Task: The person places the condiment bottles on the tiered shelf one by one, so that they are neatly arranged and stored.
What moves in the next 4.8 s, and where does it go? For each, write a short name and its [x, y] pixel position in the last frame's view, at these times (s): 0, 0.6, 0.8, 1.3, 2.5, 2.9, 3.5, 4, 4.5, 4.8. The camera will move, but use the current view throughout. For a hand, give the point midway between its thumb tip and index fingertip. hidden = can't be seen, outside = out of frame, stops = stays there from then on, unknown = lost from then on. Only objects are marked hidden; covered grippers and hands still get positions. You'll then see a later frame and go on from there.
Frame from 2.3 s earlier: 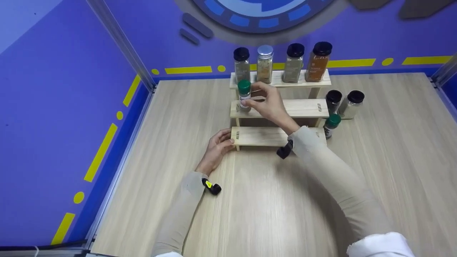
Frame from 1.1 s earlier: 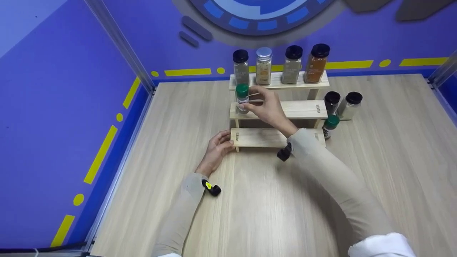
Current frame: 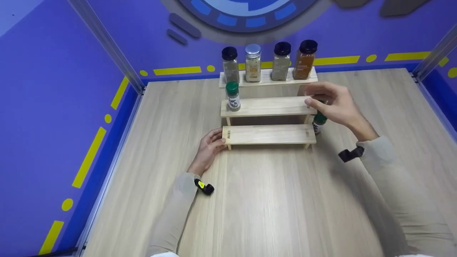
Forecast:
green-capped bottle of red spice: [319, 123] [319, 123] [319, 121] [320, 121] [328, 91] [308, 85] [281, 82] [261, 87] [254, 95] [254, 96]
right hand: [308, 98] [321, 114] [321, 118] [320, 126] [330, 95] [310, 88] [282, 85] [264, 90] [257, 97] [256, 98]

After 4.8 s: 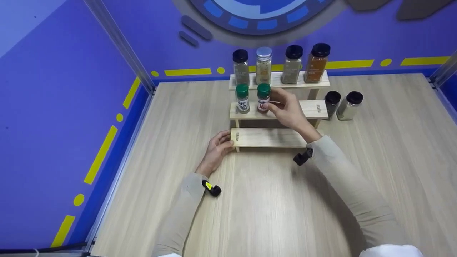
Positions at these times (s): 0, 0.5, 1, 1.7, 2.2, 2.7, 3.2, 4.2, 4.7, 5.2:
black-capped jar of pale powder: [350, 106] [350, 106] [350, 106] [350, 106] [351, 106] [350, 106] [352, 103] [363, 89] [342, 87] [315, 89]
right hand: [266, 101] [275, 93] [310, 83] [355, 83] [355, 99] [351, 106] [353, 102] [365, 90] [346, 87] [321, 88]

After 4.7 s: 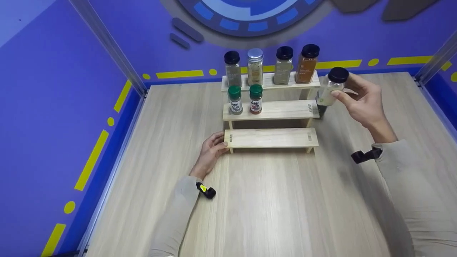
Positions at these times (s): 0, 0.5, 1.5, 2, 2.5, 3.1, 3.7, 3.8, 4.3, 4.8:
black-capped jar of pale powder: [332, 86] [306, 89] [282, 97] stops
black-capped jar of dark spice: [322, 111] [322, 111] [322, 111] [322, 111] [322, 111] [322, 111] [324, 101] [324, 101] [326, 98] [338, 89]
right hand: [335, 87] [312, 88] [286, 98] [287, 97] [309, 86] [331, 89] [324, 107] [323, 108] [324, 104] [334, 93]

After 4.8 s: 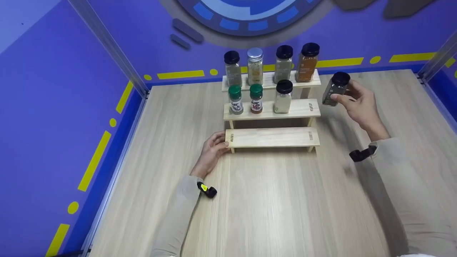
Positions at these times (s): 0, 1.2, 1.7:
black-capped jar of dark spice: [336, 89] [323, 90] [309, 94]
right hand: [335, 91] [329, 94] [316, 99]

